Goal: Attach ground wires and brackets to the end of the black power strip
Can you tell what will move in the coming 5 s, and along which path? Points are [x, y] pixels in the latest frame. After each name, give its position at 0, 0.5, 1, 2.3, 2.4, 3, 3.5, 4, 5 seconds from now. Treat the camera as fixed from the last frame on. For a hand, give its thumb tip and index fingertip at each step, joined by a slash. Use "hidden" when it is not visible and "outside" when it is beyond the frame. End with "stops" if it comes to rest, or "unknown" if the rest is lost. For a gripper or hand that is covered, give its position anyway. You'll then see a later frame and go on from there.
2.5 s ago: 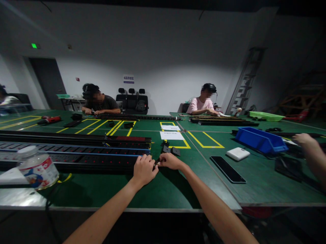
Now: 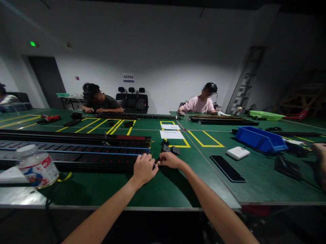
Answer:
left hand: [157, 164]/[154, 164] [157, 164]/[154, 164] [156, 164]/[154, 164] [156, 164]/[154, 164] [156, 164]/[154, 164] [156, 164]/[153, 164] [157, 164]/[154, 164] [156, 164]/[154, 164] [168, 166]/[172, 160]
right hand: [158, 164]/[160, 163] [158, 164]/[160, 162] [158, 164]/[161, 162] [158, 164]/[160, 162] [158, 164]/[160, 162] [158, 164]/[160, 162] [158, 164]/[160, 162] [158, 164]/[160, 162] [175, 145]/[175, 143]

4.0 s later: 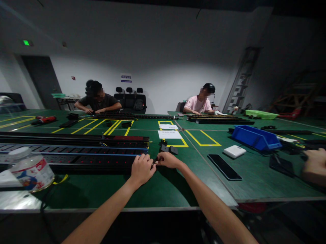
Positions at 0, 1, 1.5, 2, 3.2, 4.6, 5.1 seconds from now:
left hand: [155, 164]/[152, 164] [166, 166]/[169, 160] unknown
right hand: [157, 164]/[158, 162] [173, 145]/[173, 143] [172, 146]/[171, 144] [172, 148]/[171, 146] [167, 153]/[167, 153] [158, 145]/[153, 145] unknown

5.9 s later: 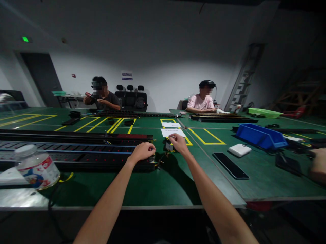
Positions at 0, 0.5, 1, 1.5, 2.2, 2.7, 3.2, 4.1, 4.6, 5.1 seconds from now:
left hand: [154, 150]/[155, 151] [155, 150]/[154, 151] [155, 149]/[155, 148] [148, 142]/[148, 142] [147, 144]/[148, 144] [147, 145]/[148, 146] [147, 145]/[148, 146] [146, 146]/[148, 147] stops
right hand: [170, 137]/[168, 137] [169, 146]/[173, 149] [170, 143]/[169, 143] [171, 140]/[170, 138] [160, 143]/[159, 144] [153, 145]/[155, 146] [151, 143]/[154, 147] [154, 144]/[156, 148] stops

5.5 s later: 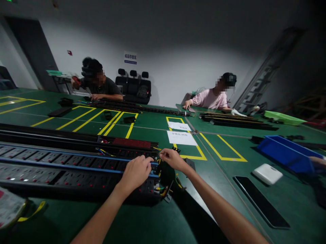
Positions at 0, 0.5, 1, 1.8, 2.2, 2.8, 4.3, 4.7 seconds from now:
short yellow-green ground wire: [178, 181] [178, 181] [178, 181] [178, 181] [178, 181] [178, 181] [166, 162] [152, 146]
left hand: [149, 164]/[153, 162] [150, 164]/[153, 161] [150, 164]/[153, 161] [149, 164]/[152, 158] [149, 163]/[151, 157] [149, 163]/[151, 158] [165, 166]/[164, 165] [160, 158]/[155, 156]
right hand: [161, 156]/[160, 157] [161, 156]/[159, 157] [158, 156]/[157, 158] [186, 164]/[183, 163] [192, 161]/[187, 161] [181, 167]/[186, 173] [184, 162]/[182, 170] [183, 163]/[183, 170]

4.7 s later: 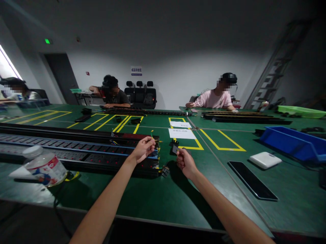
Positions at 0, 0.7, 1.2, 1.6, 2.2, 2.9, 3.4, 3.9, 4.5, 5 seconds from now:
short yellow-green ground wire: [152, 136] [156, 143] [155, 142] [154, 141] [154, 141] [160, 145] [158, 145] [160, 145] [161, 150] [161, 148]
left hand: [156, 141]/[153, 142] [158, 144]/[157, 144] [159, 145]/[158, 143] [158, 144]/[156, 143] [158, 144]/[156, 143] [162, 151]/[161, 149] [159, 144]/[158, 146] [160, 145]/[159, 147] [162, 149]/[161, 151] [160, 145]/[158, 147]
right hand: [178, 148]/[178, 154] [178, 149]/[179, 154] [178, 149]/[178, 154] [164, 151]/[169, 158] [160, 156]/[163, 160] [163, 144]/[162, 145] [163, 144]/[166, 149] [165, 143]/[166, 148] [165, 147]/[166, 156] [167, 141]/[167, 154]

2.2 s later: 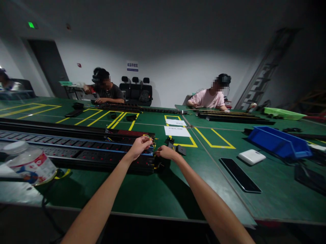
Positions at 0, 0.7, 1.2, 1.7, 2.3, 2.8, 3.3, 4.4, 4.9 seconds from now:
short yellow-green ground wire: [150, 138] [156, 143] [154, 142] [157, 142] [157, 147] stops
left hand: [154, 142]/[152, 141] [158, 148]/[157, 147] [155, 142]/[154, 143] [156, 143]/[155, 144] [158, 146]/[157, 148] [156, 142]/[154, 144] stops
right hand: [156, 154]/[158, 157] [159, 142]/[158, 143] [159, 142]/[161, 147] [161, 140]/[162, 146] [161, 144]/[161, 153] [163, 138]/[163, 151] [160, 142]/[158, 151] [158, 144]/[155, 149] [158, 144]/[155, 148]

